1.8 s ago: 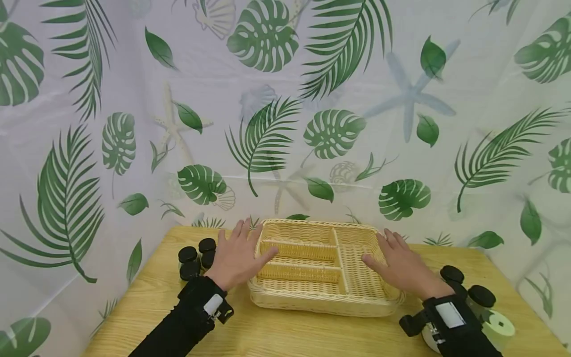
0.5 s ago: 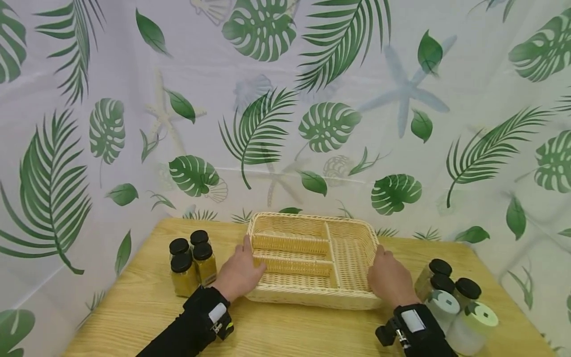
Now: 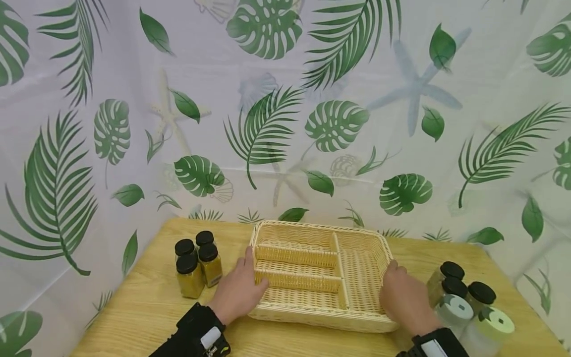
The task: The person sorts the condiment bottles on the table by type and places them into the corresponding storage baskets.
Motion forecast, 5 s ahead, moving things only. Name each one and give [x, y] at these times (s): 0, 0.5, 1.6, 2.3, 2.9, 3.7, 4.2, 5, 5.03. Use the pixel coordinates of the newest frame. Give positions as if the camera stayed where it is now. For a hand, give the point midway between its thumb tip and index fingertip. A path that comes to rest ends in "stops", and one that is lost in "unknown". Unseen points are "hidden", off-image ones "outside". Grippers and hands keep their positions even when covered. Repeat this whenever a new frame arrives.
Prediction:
wicker divided basket: [321, 275] [321, 287] [318, 306] [319, 305] [319, 305] [317, 305] [322, 306] stops
left hand: [270, 252] [267, 265] [261, 285] [260, 283] [259, 281] stops
right hand: [390, 266] [393, 280] [397, 296] [392, 289] [391, 288] [391, 287] [393, 287] [445, 269] [445, 271]

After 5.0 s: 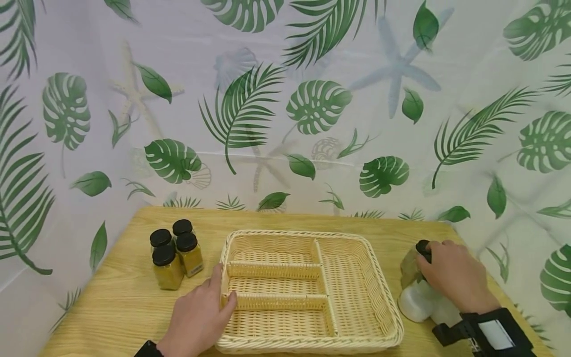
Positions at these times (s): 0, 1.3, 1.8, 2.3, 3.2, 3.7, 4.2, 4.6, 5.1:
brown spice jar with black lid: hidden [407, 271] [385, 242] [338, 232] [261, 241] [246, 247] stops
right hand: [421, 250] [412, 247] [387, 224] [345, 217] [270, 226] [257, 233] [256, 235] [252, 230] [276, 226]

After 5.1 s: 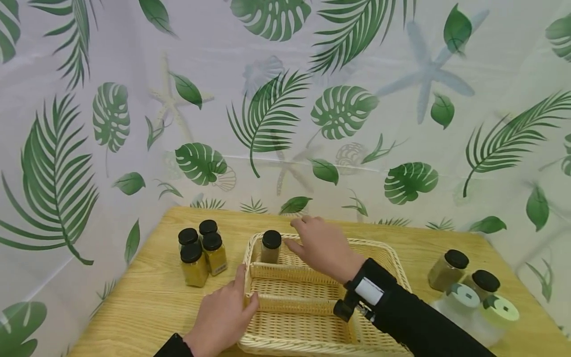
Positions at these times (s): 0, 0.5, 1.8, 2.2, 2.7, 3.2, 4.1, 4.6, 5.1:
brown spice jar with black lid: [448, 270] [448, 270] [448, 270] [448, 270] [444, 267] [441, 267] [439, 265] [436, 254] [429, 245]
right hand: [298, 230] [354, 229] [434, 242] [438, 246] [442, 249] [442, 254] [438, 252] [430, 242] [423, 234]

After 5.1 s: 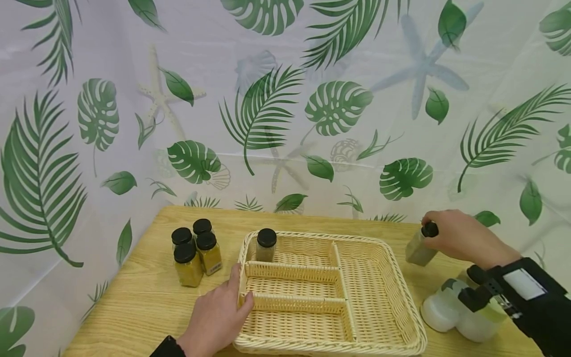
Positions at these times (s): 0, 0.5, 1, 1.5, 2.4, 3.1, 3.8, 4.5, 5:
brown spice jar with black lid: [423, 244] [405, 238] [369, 234] [352, 235] [323, 241] [309, 245] [298, 248] stops
right hand: [419, 230] [403, 223] [370, 220] [355, 222] [327, 228] [314, 233] [303, 239] stops

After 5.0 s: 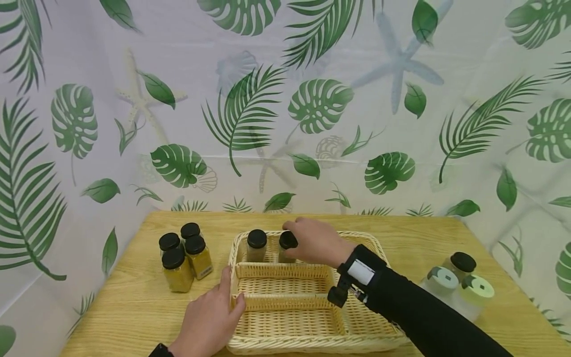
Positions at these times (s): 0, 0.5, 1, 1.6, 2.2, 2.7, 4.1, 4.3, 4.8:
brown spice jar with black lid: [458, 268] [458, 268] [458, 268] [458, 268] [458, 268] [458, 268] [445, 260] [440, 255] [416, 239]
right hand: [293, 237] [318, 230] [369, 222] [409, 226] [438, 238] [447, 251] [445, 248] [440, 241] [416, 225]

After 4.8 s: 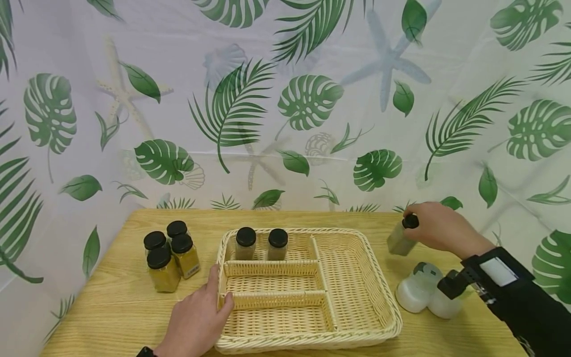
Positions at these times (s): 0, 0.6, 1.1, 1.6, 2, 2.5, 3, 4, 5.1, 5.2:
brown spice jar with black lid: [403, 236] [368, 226] [336, 223] [312, 231] [304, 239] [303, 245] stops
right hand: [403, 222] [370, 212] [340, 210] [318, 218] [311, 227] [310, 235] [309, 236] [357, 233] [412, 262] [415, 265]

